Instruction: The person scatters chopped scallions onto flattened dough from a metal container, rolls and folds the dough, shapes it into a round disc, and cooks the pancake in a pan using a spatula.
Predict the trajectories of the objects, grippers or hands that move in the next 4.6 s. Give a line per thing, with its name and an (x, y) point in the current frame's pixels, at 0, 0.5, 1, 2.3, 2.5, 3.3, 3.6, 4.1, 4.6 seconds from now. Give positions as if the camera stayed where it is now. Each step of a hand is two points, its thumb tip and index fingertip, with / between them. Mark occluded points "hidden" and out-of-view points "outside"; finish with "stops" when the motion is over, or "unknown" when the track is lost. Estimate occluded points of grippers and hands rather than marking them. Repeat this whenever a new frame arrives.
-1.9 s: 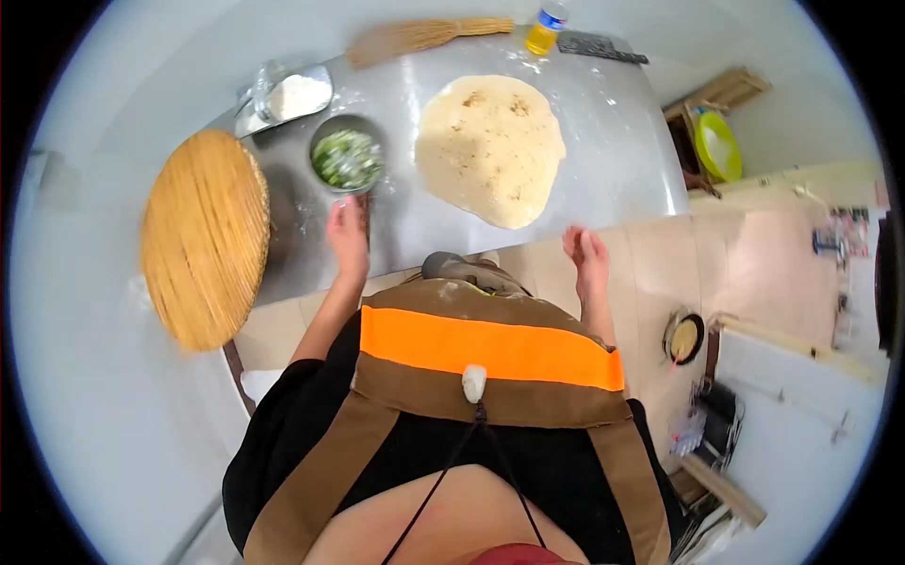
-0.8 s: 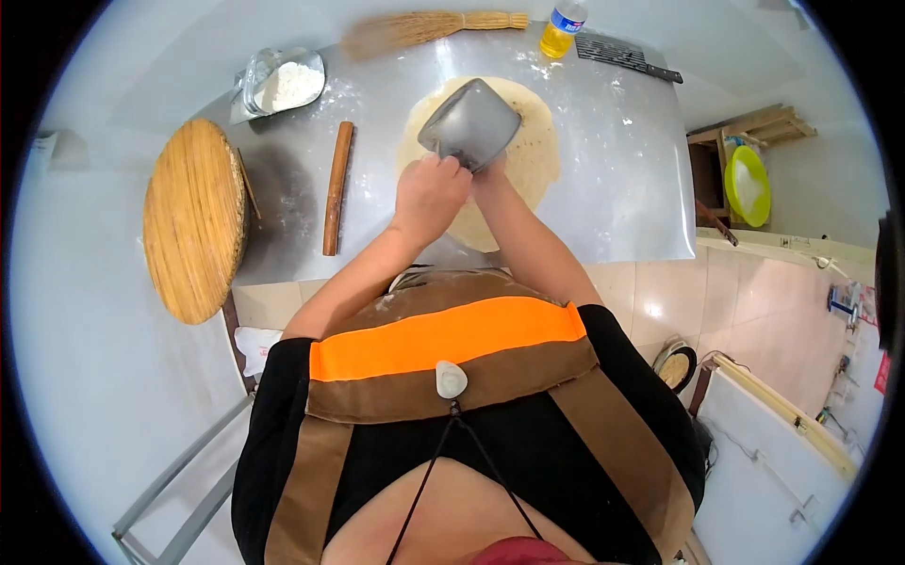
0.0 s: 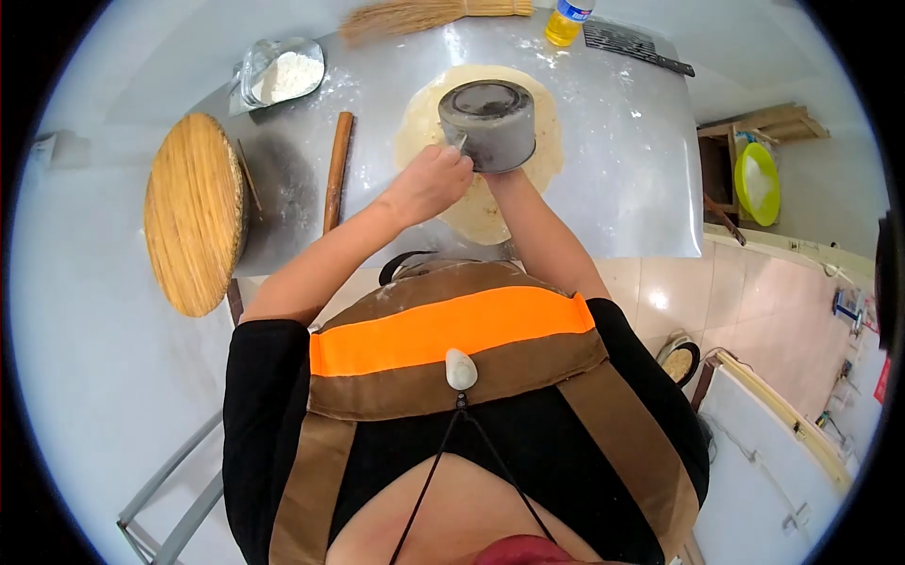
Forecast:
small metal pot with handle: (488, 124) (478, 98) (414, 92) (343, 144) (351, 145) (367, 141) (369, 143) (361, 144) (359, 146)
left hand: (454, 183)/(456, 182) (453, 156)/(446, 158) (386, 133)/(387, 151) (329, 191)/(337, 204) (335, 193)/(344, 200) (349, 189)/(356, 202) (350, 189)/(357, 201) (344, 194)/(351, 207) (341, 195)/(349, 204)
right hand: (503, 111)/(481, 99) (503, 113)/(481, 110) (490, 120)/(489, 124) (449, 173)/(448, 167) (469, 193)/(463, 184) (526, 155)/(519, 145) (530, 141)/(525, 132) (501, 92)/(490, 81) (522, 96)/(526, 100)

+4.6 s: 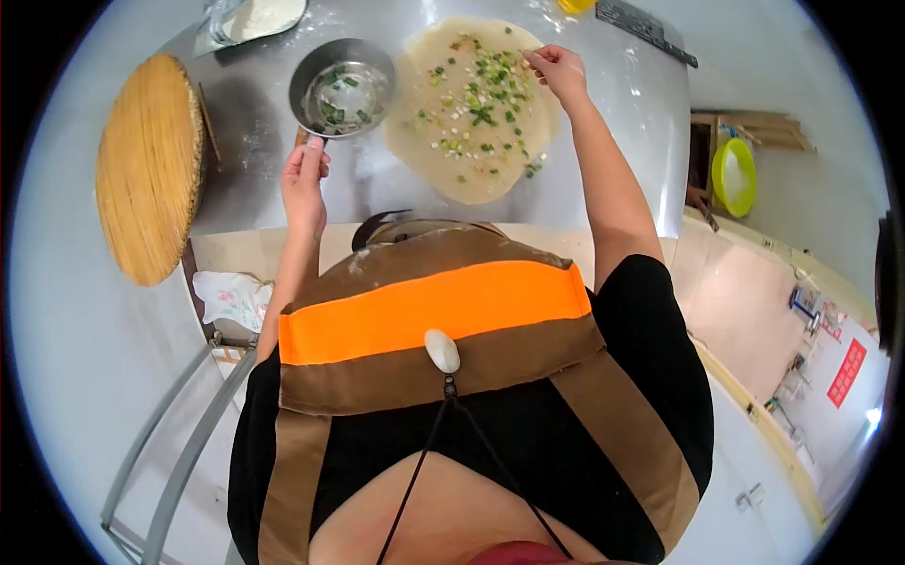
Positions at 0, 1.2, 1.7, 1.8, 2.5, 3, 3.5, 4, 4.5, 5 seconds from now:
small metal pot with handle: (342, 89) (371, 89) (373, 91) (372, 89) (415, 77) (426, 59) (421, 52) (426, 42) (466, 56) (459, 47)
chopped scallions: (482, 102) (526, 109) stops
left hand: (316, 144)/(324, 155) (339, 140)/(346, 154) (341, 139)/(346, 154) (339, 139)/(345, 153) (382, 129)/(382, 142) (379, 111)/(365, 126) (369, 100)/(346, 118) (400, 104)/(381, 115) (437, 115)/(419, 119) (427, 107)/(406, 114)
right hand: (526, 56)/(529, 60) (532, 171)/(531, 164) (546, 125)/(545, 121) (545, 146)/(546, 140) (472, 92)/(468, 61) (411, 96)/(398, 93) (414, 55)/(390, 40) (432, 55)/(422, 31) (410, 72)/(416, 47) (410, 75)/(415, 38)

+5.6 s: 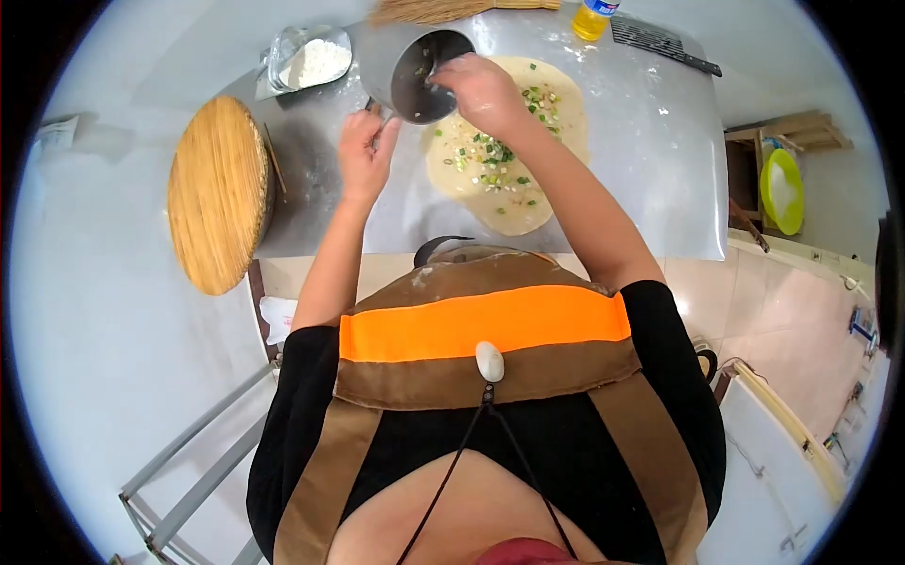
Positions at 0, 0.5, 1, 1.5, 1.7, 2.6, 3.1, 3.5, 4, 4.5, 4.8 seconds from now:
small metal pot with handle: (423, 75) (435, 80) (436, 82) (427, 73) (399, 67) (540, 84) (701, 131) stops
chopped scallions: (509, 143) (509, 143) (509, 143) (509, 143) (509, 143) (509, 143) (509, 143) (497, 123) (460, 95) (465, 95) (447, 81)
left hand: (399, 124)/(384, 136) (410, 129)/(396, 139) (413, 129)/(396, 137) (395, 118)/(384, 129) (376, 116)/(370, 130) (516, 154)/(526, 145) (414, 195)/(417, 189) (488, 167)/(499, 155) (462, 132)/(469, 126) (465, 123)/(471, 117) (464, 137)/(473, 128)
right hand: (457, 89)/(438, 82) (446, 95)/(440, 93) (456, 115)/(448, 113) (444, 111)/(420, 108) (463, 113)/(453, 116) (526, 143)/(522, 148) (691, 151)/(685, 151) (637, 194)/(659, 184) (593, 231)/(625, 203) stops

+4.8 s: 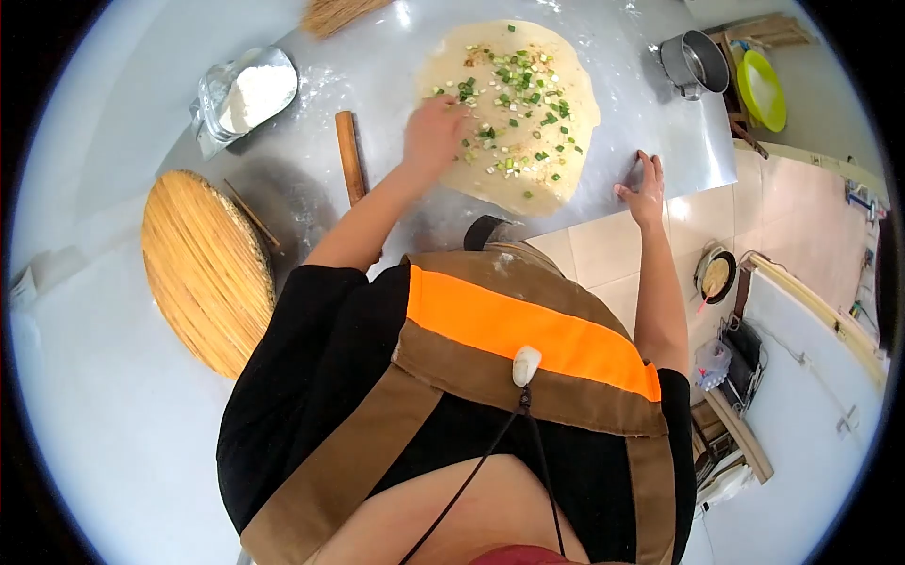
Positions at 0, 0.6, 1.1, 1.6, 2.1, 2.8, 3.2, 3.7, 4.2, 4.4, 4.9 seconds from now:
chopped scallions: (515, 107) (532, 110) (530, 106) (534, 106) (535, 109) (532, 117) (528, 112) stops
left hand: (465, 129)/(472, 116) (521, 84)/(531, 77) (481, 69)/(490, 66) (509, 44)/(525, 40) (505, 53)/(523, 52) (545, 101)/(565, 107) (543, 84)/(570, 83) (439, 57)/(459, 53) (457, 76)/(473, 73) (491, 58)/(518, 48) (482, 56)/(504, 51)

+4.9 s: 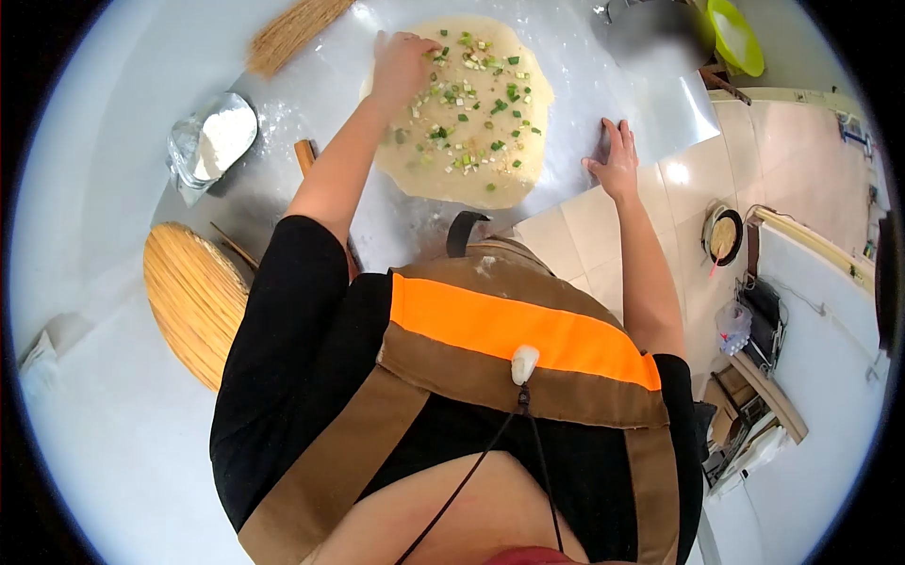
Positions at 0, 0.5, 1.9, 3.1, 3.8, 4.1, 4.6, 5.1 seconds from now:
chopped scallions: (467, 102) (447, 107) (461, 106) (453, 115) stops
left hand: (416, 59)/(437, 49) (339, 160)/(338, 142) (419, 125)/(433, 100) (487, 211)/(483, 208) (496, 203)/(492, 201) (493, 198)/(486, 194) (500, 201)/(496, 197) (499, 203)/(496, 196)

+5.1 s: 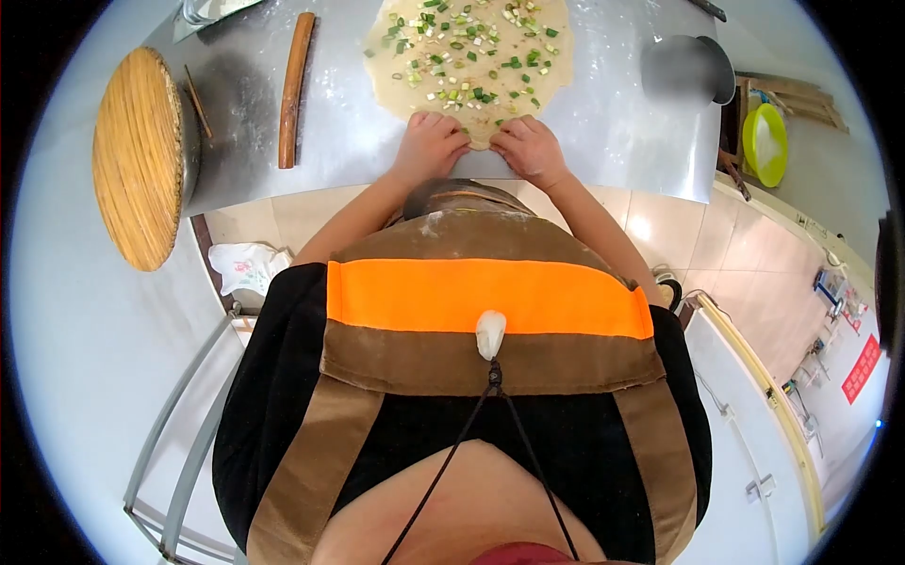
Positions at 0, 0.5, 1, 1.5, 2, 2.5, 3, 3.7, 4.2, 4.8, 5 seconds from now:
left hand: (466, 150)/(467, 141) (457, 146)/(457, 133) (446, 144)/(444, 118) (442, 145)/(440, 114) (435, 133)/(433, 101) (469, 138)/(471, 100) (465, 128)/(456, 87) (448, 124)/(435, 82) (464, 122)/(461, 81) (434, 104)/(410, 57) (425, 111)/(413, 66)
right hand: (502, 147)/(497, 141) (505, 146)/(503, 135) (513, 139)/(521, 114) (514, 136)/(527, 108) (522, 134)/(536, 104) (486, 142)/(497, 103) (495, 128)/(515, 94) (507, 127)/(526, 89) (482, 130)/(492, 84) (516, 114)/(540, 69) (531, 115)/(548, 69)

